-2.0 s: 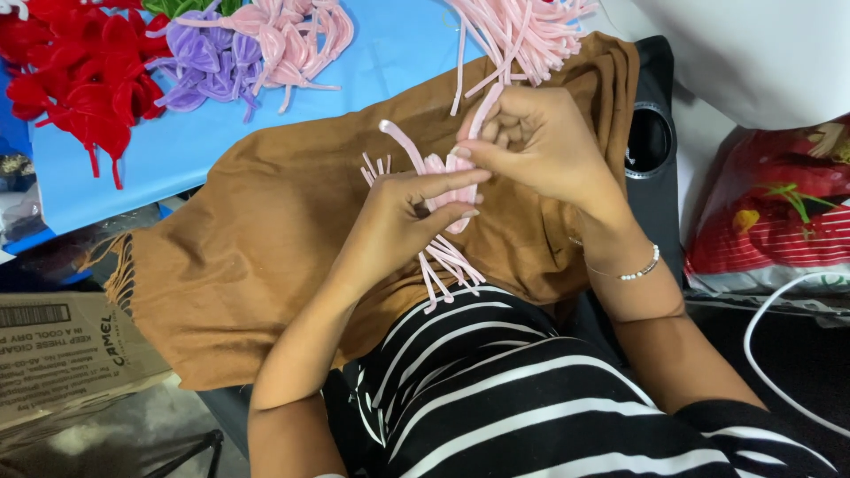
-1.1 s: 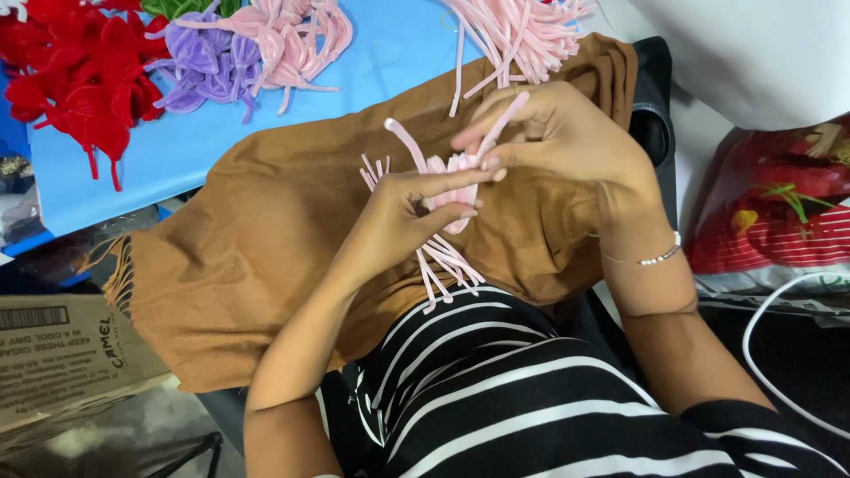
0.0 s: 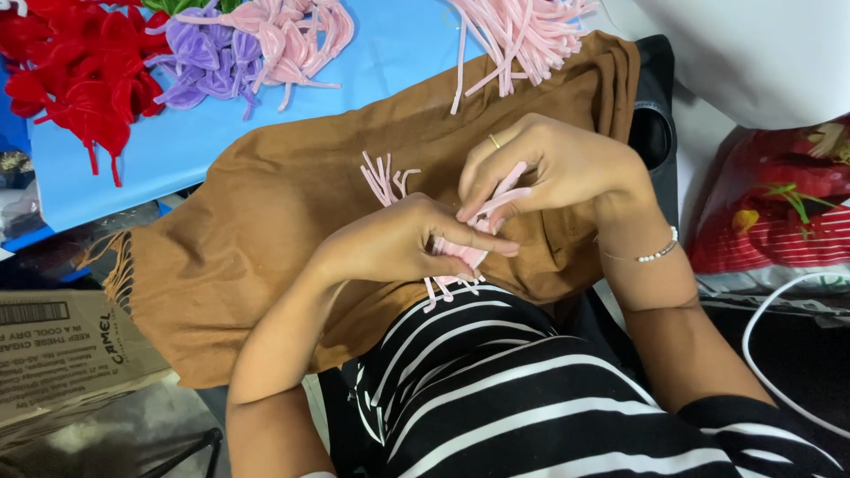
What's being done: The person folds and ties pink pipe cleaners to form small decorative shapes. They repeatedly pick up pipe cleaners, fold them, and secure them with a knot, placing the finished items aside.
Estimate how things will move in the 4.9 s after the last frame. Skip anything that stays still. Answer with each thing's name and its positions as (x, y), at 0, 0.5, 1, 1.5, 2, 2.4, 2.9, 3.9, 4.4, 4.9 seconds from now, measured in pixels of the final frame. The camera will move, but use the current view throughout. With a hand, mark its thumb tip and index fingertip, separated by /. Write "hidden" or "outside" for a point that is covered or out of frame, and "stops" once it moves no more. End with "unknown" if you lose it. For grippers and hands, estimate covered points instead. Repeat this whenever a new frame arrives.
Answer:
pink pipe-cleaner petal: (464, 242) (446, 220) (445, 151) (445, 136) (442, 136) (433, 165) (428, 162) (453, 160) (460, 194) (447, 169)
left hand: (473, 275)/(515, 250) (452, 250)/(490, 222) (429, 135)/(433, 107) (460, 130)/(444, 85) (447, 143)/(402, 84) (466, 175)/(465, 148) (460, 160)/(458, 143) (475, 152)/(475, 135) (490, 191)/(495, 179) (463, 168)/(480, 152)
right hand: (484, 226)/(461, 218) (466, 198)/(464, 200) (469, 147)/(475, 146) (482, 147)/(486, 143) (479, 141)/(483, 134) (464, 161)/(470, 156) (475, 148)/(481, 132) (484, 160)/(479, 156) (491, 175)/(495, 180) (473, 177)/(448, 177)

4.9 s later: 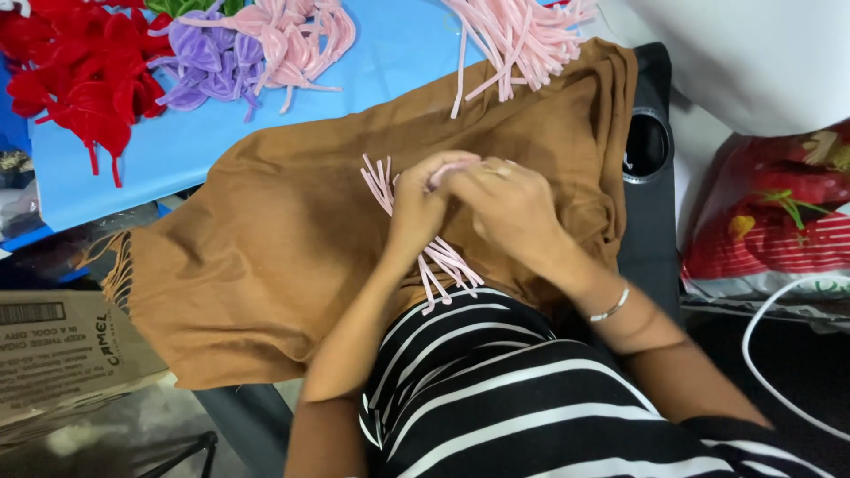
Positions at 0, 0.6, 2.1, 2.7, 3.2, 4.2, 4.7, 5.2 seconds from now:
pink pipe-cleaner petal: (446, 173) (486, 200) (460, 179) (474, 189) (452, 225) (429, 153) (449, 155) (446, 134)
left hand: (463, 172)/(479, 156) (514, 193)/(527, 186) (478, 168)/(479, 160) (487, 186)/(494, 182) (478, 219)/(482, 218) (446, 161)/(441, 129) (437, 154)/(455, 117) (433, 137)/(438, 87)
right hand: (472, 181)/(448, 181) (530, 165)/(564, 174) (493, 169)/(516, 177) (497, 182)/(495, 169) (510, 238)/(481, 228) (457, 180)/(453, 164) (464, 137)/(458, 131) (446, 129)/(446, 98)

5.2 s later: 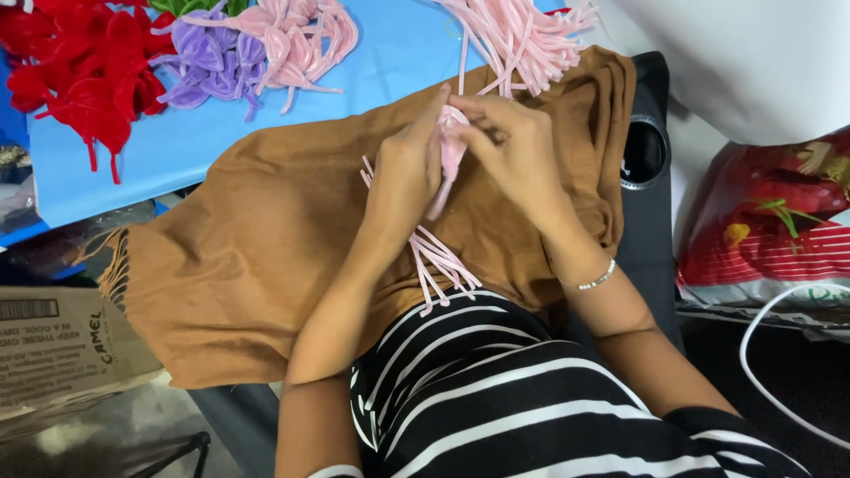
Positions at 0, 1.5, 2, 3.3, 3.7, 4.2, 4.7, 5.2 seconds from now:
pink pipe-cleaner petal: (450, 135) (407, 121) (430, 138) (457, 161) (454, 164) (426, 157) (422, 161) (457, 179)
left hand: (437, 138)/(443, 89) (417, 141)/(412, 121) (435, 155)/(414, 117) (438, 167)/(454, 130) (444, 154)/(462, 136) (416, 148)/(428, 116) (407, 148)/(416, 114) (446, 181)/(446, 135)
right hand: (450, 131)/(451, 100) (426, 191)/(434, 171) (456, 155)/(460, 127) (470, 149)/(470, 141) (460, 151)/(464, 144) (436, 193)/(434, 171) (448, 195)/(444, 154) (470, 218)/(451, 199)

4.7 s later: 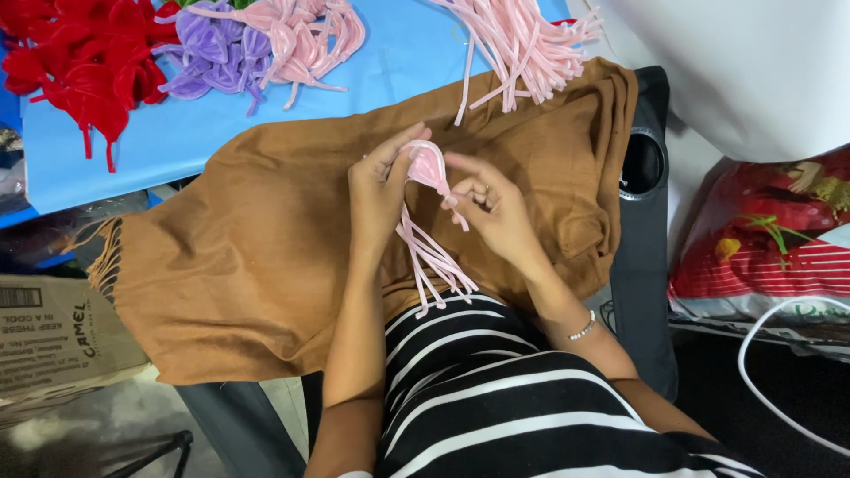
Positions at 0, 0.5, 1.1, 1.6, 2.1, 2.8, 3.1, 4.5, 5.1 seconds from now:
pink pipe-cleaner petal: (425, 165) (461, 185) (483, 191) (486, 183) (487, 189) (472, 193) (474, 202) (467, 192) (475, 192)
left hand: (411, 151)/(421, 119) (450, 186)/(451, 140) (481, 210)/(469, 145) (492, 211)/(471, 140) (487, 208)/(481, 154) (480, 210)/(466, 138) (478, 218)/(464, 139) (456, 210)/(438, 155) (460, 209)/(446, 166)
right hand: (450, 200)/(447, 159) (471, 223)/(452, 204) (492, 205)/(491, 199) (492, 199)/(494, 197) (487, 208)/(498, 211) (477, 219)/(489, 215) (480, 226)/(493, 222) (472, 211)/(483, 163) (483, 215)/(509, 143)

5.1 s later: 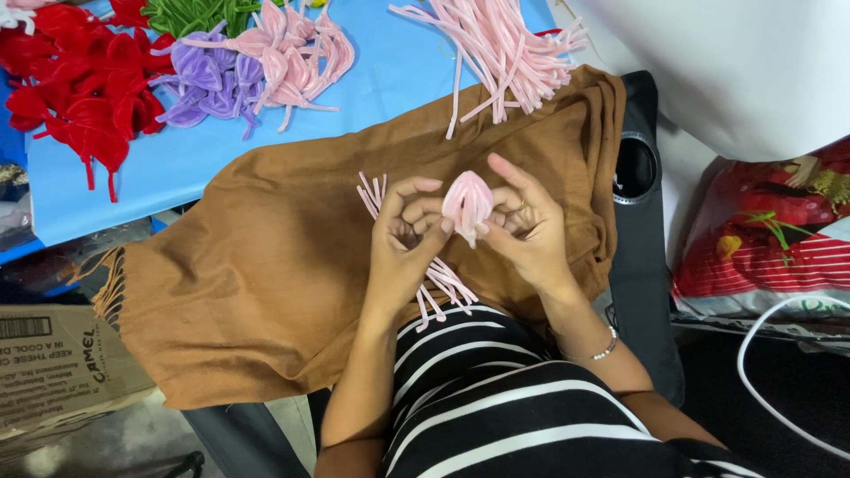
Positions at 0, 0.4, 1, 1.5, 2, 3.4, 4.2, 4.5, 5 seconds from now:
pink pipe-cleaner petal: (467, 202) (467, 202) (472, 195) (437, 184) (391, 179) (294, 59) stops
pink pipe cleaner: hidden hidden hidden hidden hidden (445, 218) (457, 211) (418, 239) (418, 239)
pink pipe cleaner: hidden hidden hidden hidden hidden (391, 246) (424, 220) (403, 222) (389, 235)
left hand: (450, 223)/(435, 181) (457, 224)/(439, 176) (474, 221)/(451, 170) (439, 198)/(410, 153) (396, 186)/(373, 157) (396, 257)/(383, 228) (398, 179)/(397, 154) (379, 180)/(375, 159) (330, 173)/(336, 161)
right hand: (474, 227)/(495, 155) (476, 230)/(498, 155) (488, 209)/(497, 176) (453, 229)/(453, 185) (432, 227)/(429, 211) (465, 232)/(455, 220) (461, 235)/(452, 231) (437, 251)/(435, 214) (438, 282)/(418, 278)

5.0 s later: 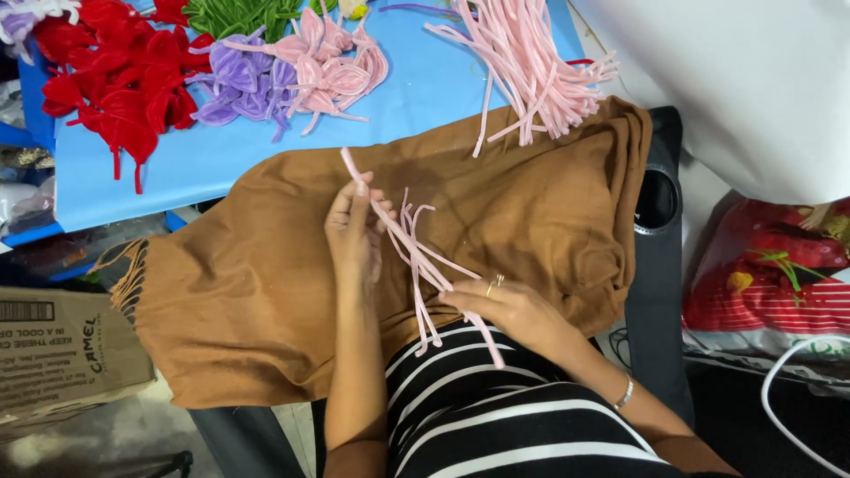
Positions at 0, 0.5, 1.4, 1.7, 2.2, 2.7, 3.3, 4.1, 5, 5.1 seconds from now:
pink pipe cleaner: (417, 255) (457, 281) (458, 246) (453, 253) (450, 252) (406, 230) (407, 230) (423, 224) stops
left hand: (362, 189)/(367, 177) (429, 209)/(431, 185) (454, 223)/(465, 200) (455, 225)/(461, 204) (452, 220)/(458, 203) (361, 201)/(379, 184) (356, 202)/(375, 192) (407, 185)/(416, 171) (404, 171)/(411, 165) (405, 177)/(411, 168)
right hand: (465, 306)/(444, 300) (455, 261)/(459, 272) (451, 245)/(461, 265) (446, 242)/(454, 259) (447, 247)/(452, 255) (447, 253)/(446, 256) (451, 262)/(453, 258) (447, 271)/(448, 251) (454, 259)/(459, 236) (477, 237)/(462, 214)

